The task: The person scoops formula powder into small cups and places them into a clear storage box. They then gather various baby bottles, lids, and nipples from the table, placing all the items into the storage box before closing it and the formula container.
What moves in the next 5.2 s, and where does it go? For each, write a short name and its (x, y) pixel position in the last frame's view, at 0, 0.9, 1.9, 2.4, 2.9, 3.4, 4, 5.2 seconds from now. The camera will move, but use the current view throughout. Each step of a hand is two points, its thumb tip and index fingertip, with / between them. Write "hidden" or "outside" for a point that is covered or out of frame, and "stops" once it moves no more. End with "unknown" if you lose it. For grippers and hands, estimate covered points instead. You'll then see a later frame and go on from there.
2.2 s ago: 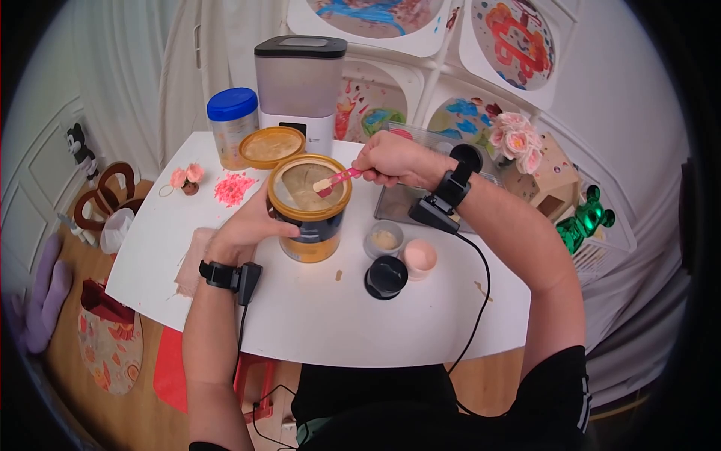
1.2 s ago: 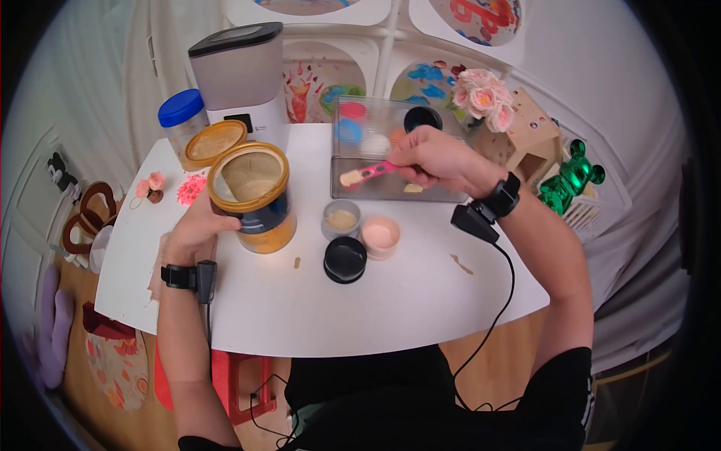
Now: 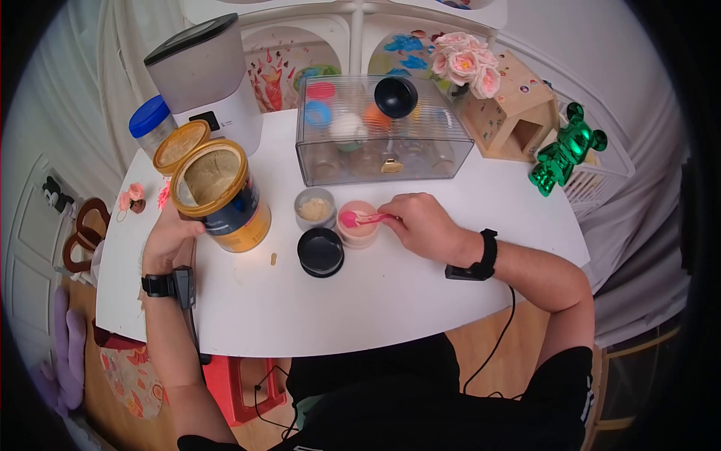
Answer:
pink measuring scoop: (364, 219) (363, 215) (368, 205) (378, 199) (367, 212) (369, 210) (353, 183) hidden
right hand: (389, 220)/(381, 215) (389, 221)/(379, 215) (394, 216)/(389, 213) (400, 188)/(402, 204) (395, 217)/(388, 209) (394, 221)/(387, 211) (379, 177)/(382, 193) (222, 186)/(226, 190)

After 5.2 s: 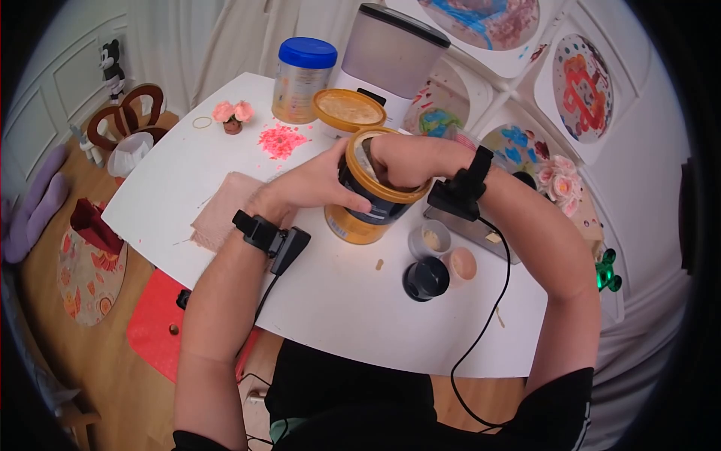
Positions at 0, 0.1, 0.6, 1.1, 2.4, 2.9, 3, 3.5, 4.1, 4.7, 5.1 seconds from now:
pink measuring scoop: hidden hidden (375, 166) (386, 159) (413, 156) (478, 175) (487, 195) (479, 259) stops
left hand: (375, 213)/(374, 144) (375, 214)/(373, 144) (376, 214)/(374, 143) (376, 214)/(373, 142) (374, 212)/(376, 143) (369, 212)/(372, 146) (372, 212)/(370, 147) (370, 210)/(364, 150) (358, 205)/(353, 154) stops
right hand: (392, 179)/(388, 184) (390, 182)/(382, 188) (375, 160)/(376, 172) (399, 150)/(397, 162) (435, 144)/(437, 156) (500, 169)/(500, 183) (507, 189)/(507, 203) (496, 257)/(490, 266) (490, 284)/(487, 281) (487, 281)/(484, 275) (488, 280)/(485, 274)

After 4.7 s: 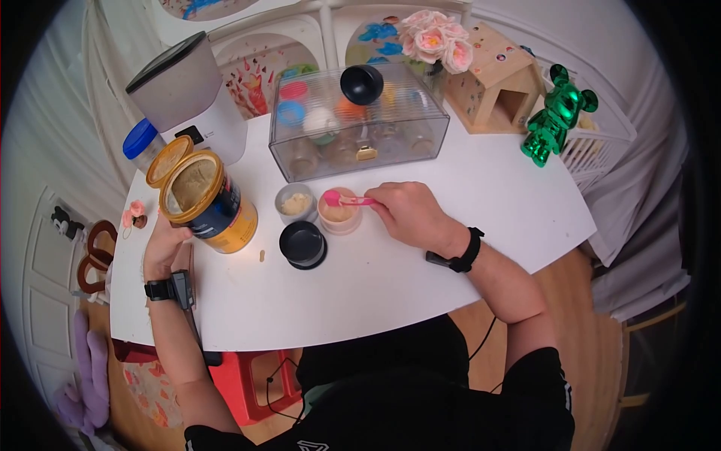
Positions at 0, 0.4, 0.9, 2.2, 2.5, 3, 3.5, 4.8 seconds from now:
pink measuring scoop: (348, 200) (348, 197) (350, 199) (352, 170) (249, 156) (193, 196) hidden (188, 181)
left hand: (190, 232)/(190, 189) (190, 232)/(189, 188) (190, 233)/(189, 188) (191, 236)/(189, 178) (188, 236)/(186, 176) stops
right hand: (376, 206)/(370, 202) (377, 204)/(371, 199) (377, 204)/(371, 198) (382, 176)/(373, 175) (277, 145)/(273, 144) (197, 190)/(198, 182) (207, 199)/(207, 203) (194, 161)/(196, 172)

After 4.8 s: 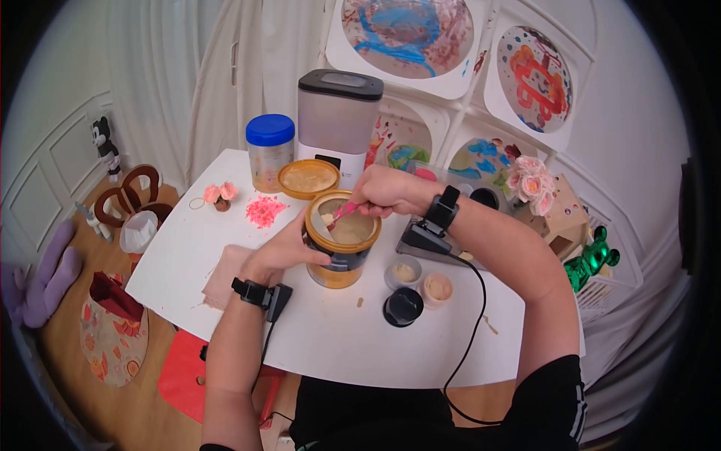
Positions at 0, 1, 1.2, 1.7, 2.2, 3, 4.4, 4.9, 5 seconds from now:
pink measuring scoop: (340, 213) (338, 217) (339, 218) (352, 211) (381, 204) (417, 300) stops
right hand: (354, 201)/(353, 210) (345, 208)/(352, 219) (349, 203)/(358, 215) (367, 197)/(372, 209) (404, 193)/(407, 205) (434, 296)/(429, 302) (431, 309)/(428, 304) stops

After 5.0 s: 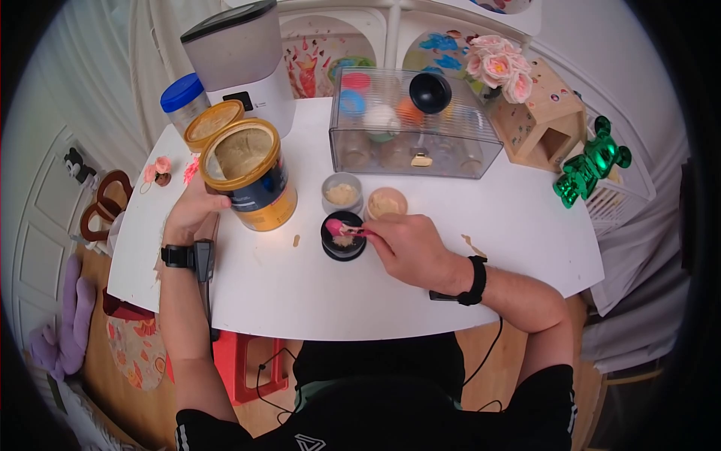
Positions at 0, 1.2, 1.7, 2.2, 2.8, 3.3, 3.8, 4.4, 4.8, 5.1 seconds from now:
pink measuring scoop: (347, 229) (282, 139) (244, 154) (239, 157) (233, 160) (238, 146) (241, 152) (223, 154) (238, 140) (258, 135)
right hand: (373, 238)/(367, 232) (309, 123)/(314, 146) (249, 153)/(250, 152) (247, 165)/(245, 174) (233, 150)/(234, 161) (249, 125)/(249, 135) (252, 129)/(260, 141) (230, 134)/(240, 145) (252, 117)/(257, 129) (275, 114)/(279, 126)

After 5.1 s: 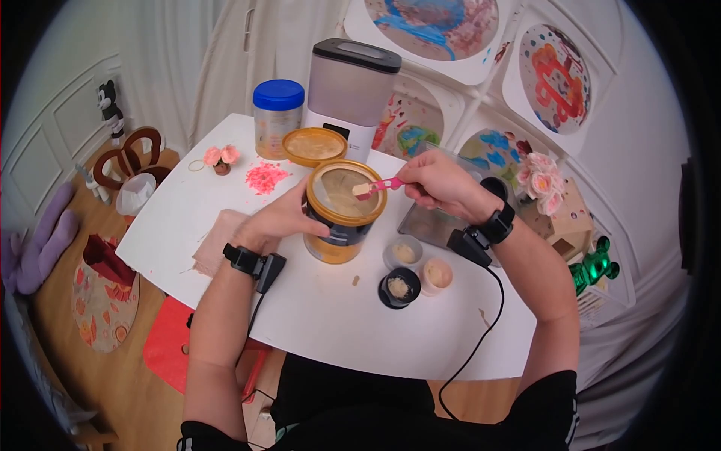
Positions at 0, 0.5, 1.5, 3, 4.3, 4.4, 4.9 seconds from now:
pink measuring scoop: (377, 186) (428, 208) (423, 282) (418, 288) (419, 287) (420, 288) (437, 295)
left hand: (332, 237)/(336, 173) (334, 238)/(337, 174) (329, 235)/(324, 181) (338, 302)/(332, 271) (307, 274)/(306, 260) (303, 269)/(304, 257) (430, 310)/(446, 299)
right hand: (399, 176)/(402, 188) (453, 200)/(454, 214) (441, 288)/(437, 286) (433, 302)/(432, 299) (433, 303)/(434, 303) (434, 301)/(435, 300) (442, 302)/(442, 302)

